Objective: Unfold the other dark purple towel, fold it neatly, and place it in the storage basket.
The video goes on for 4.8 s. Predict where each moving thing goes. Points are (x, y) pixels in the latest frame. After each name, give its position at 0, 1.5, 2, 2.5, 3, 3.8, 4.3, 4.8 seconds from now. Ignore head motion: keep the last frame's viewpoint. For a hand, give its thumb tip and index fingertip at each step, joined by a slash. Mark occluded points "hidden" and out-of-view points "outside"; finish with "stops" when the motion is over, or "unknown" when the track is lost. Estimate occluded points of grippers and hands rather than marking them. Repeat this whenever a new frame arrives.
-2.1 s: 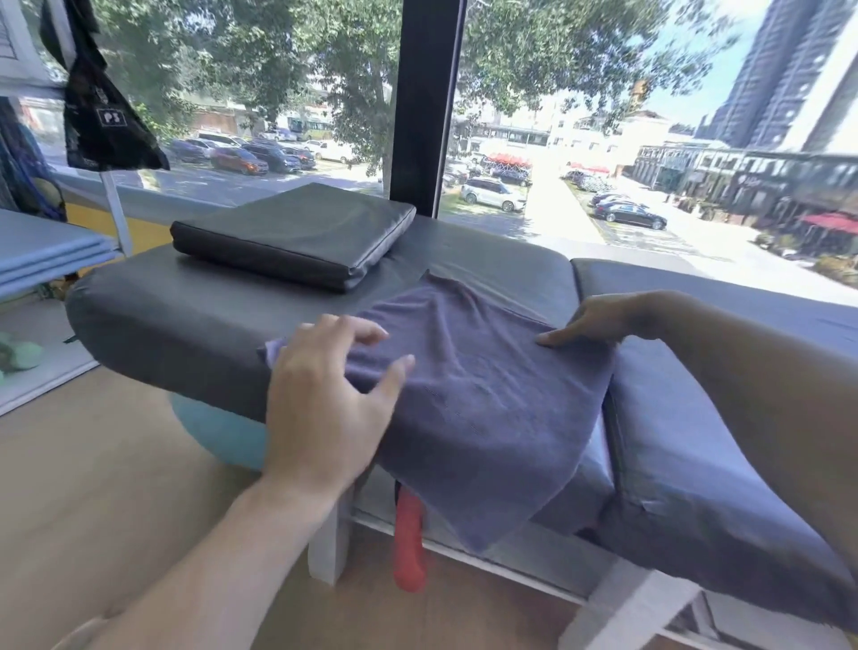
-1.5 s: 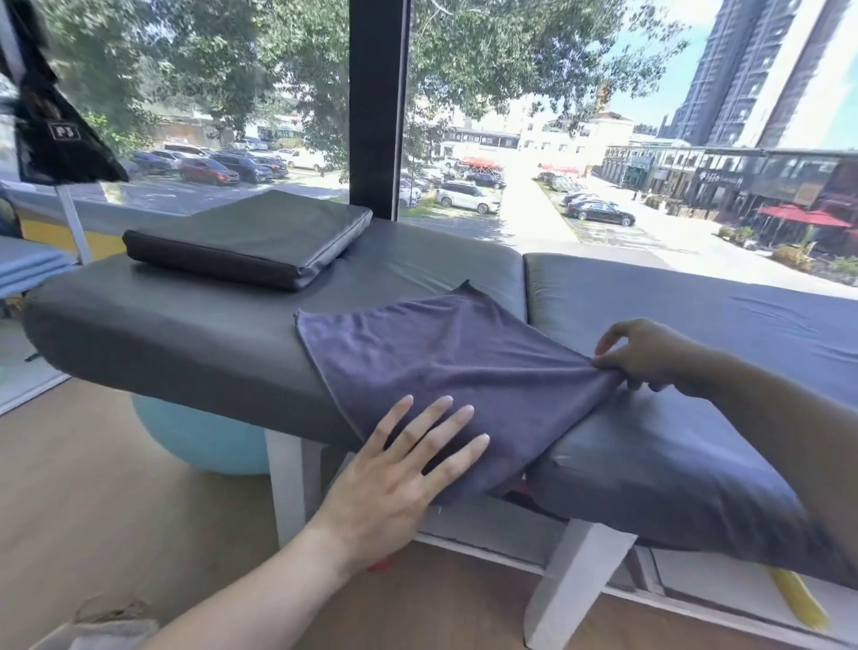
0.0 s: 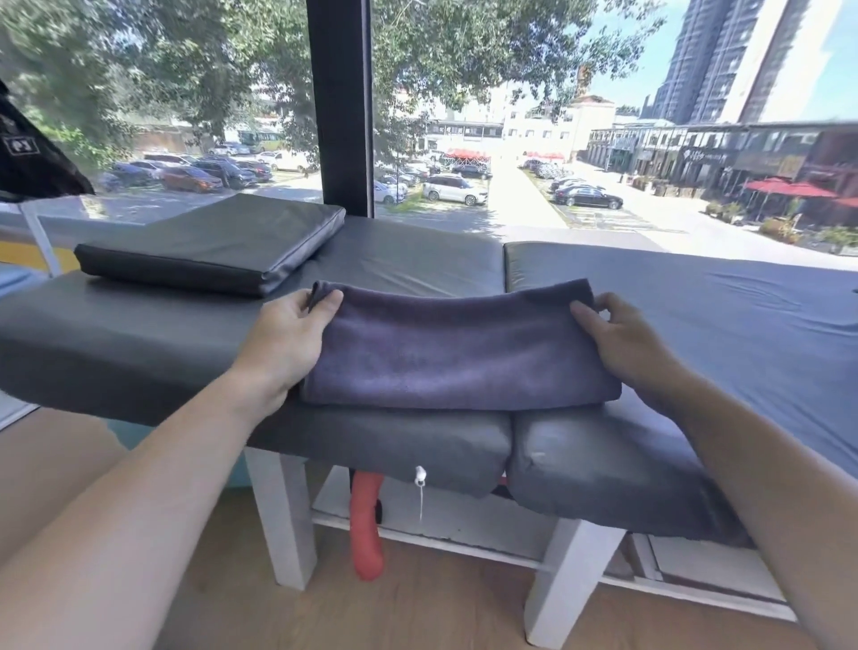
dark purple towel: (459, 348) (490, 366) (493, 367) (498, 370) (492, 368) (491, 372) (478, 372) (490, 372)
left hand: (338, 288)/(344, 310) (322, 348)/(336, 348) (383, 387)/(410, 368) (420, 377)/(412, 359) (370, 359)/(386, 353) (405, 406)/(369, 389) (430, 320)/(440, 319) (469, 376)/(410, 315)
right hand: (571, 303)/(569, 316) (678, 366)/(643, 368) (597, 389)/(557, 373) (595, 328)/(582, 332) (634, 377)/(609, 378) (615, 428)/(621, 419) (479, 342)/(474, 318) (523, 380)/(550, 330)

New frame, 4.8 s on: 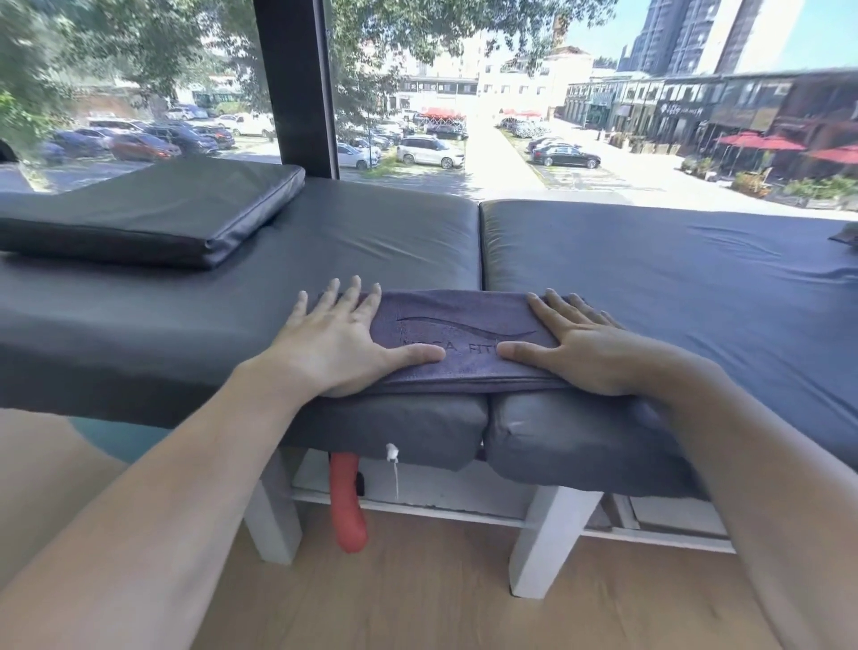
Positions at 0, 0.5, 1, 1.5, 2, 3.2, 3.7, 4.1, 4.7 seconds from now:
dark purple towel: (464, 339) (469, 339) (471, 331) (431, 334) (377, 347) (388, 332) (392, 338) (400, 337) (411, 349)
left hand: (440, 345)/(375, 281) (522, 350)/(505, 299) (512, 363)/(496, 319) (358, 291)/(361, 265) (299, 289)/(304, 264) (345, 315)/(320, 281) (383, 307)/(386, 267) (415, 359)/(384, 290) (413, 394)/(412, 310)
right hand: (499, 346)/(527, 291) (574, 295)/(613, 329) (546, 307)/(558, 318) (439, 248)/(428, 245) (316, 295)/(339, 284) (408, 290)/(436, 297) (389, 330)/(430, 291) (398, 300)/(449, 278) (439, 290)/(450, 311)

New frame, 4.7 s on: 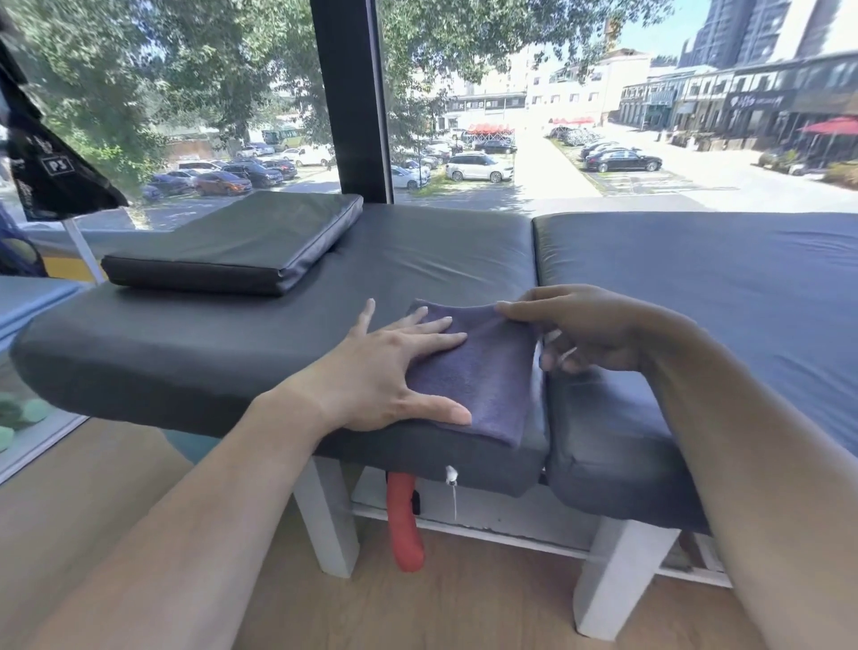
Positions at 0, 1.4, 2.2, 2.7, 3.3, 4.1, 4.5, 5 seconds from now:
dark purple towel: (469, 371) (457, 373) (451, 386) (455, 370) (456, 388) (448, 385) (443, 375) (316, 421)
left hand: (473, 417)/(469, 332) (422, 358)/(421, 374) (416, 382)/(381, 377) (436, 409)/(436, 352) (449, 409)/(466, 368) (413, 316)/(406, 318) (381, 289)/(392, 320) (258, 335)/(284, 363)
right hand: (497, 312)/(507, 332) (514, 359)/(500, 350) (506, 378)/(503, 351) (483, 410)/(466, 341) (470, 399)/(472, 360) (479, 359)/(473, 352) (488, 361)/(477, 339) (363, 408)/(361, 369)

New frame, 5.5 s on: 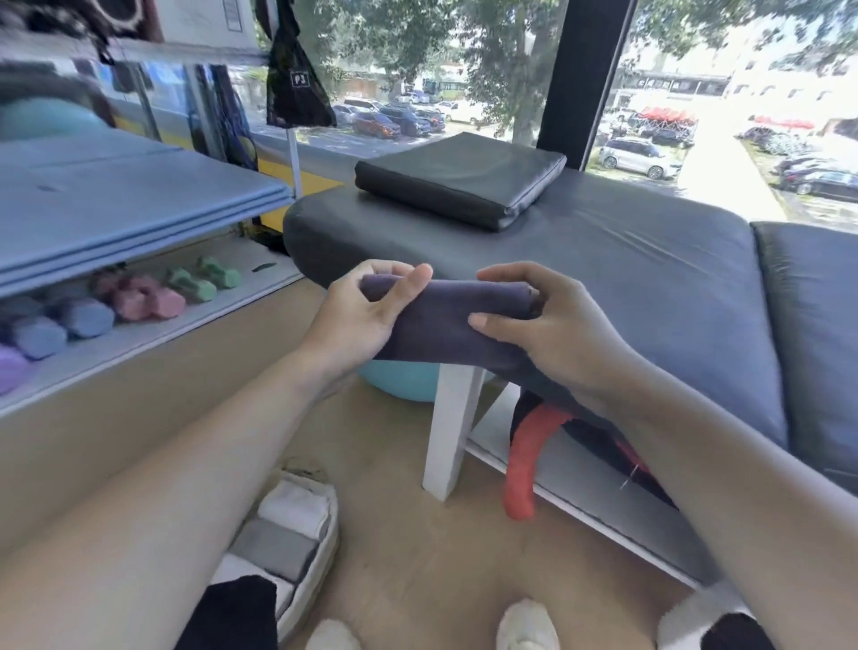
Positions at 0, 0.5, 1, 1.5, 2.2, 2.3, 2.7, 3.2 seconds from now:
dark purple towel: (445, 320) (344, 400) (267, 471) (258, 511) (238, 527) (247, 533) (260, 538) (260, 538)
cream woven storage basket: (275, 552) (275, 552) (275, 552) (275, 552) (275, 552) (275, 552) (259, 558) (320, 563)
left hand: (430, 265)/(418, 281) (335, 360)/(318, 349) (263, 464)/(259, 441) (234, 494)/(231, 471) (222, 508)/(228, 499) (221, 508)/(231, 499) (232, 506)/(231, 495) (253, 488)/(251, 479)
right hand: (477, 319)/(478, 281) (380, 377)/(375, 390) (308, 477)/(306, 460) (292, 530)/(289, 521) (271, 539)/(255, 522) (276, 563)/(268, 531) (308, 511)/(312, 483) (377, 552)/(385, 553)

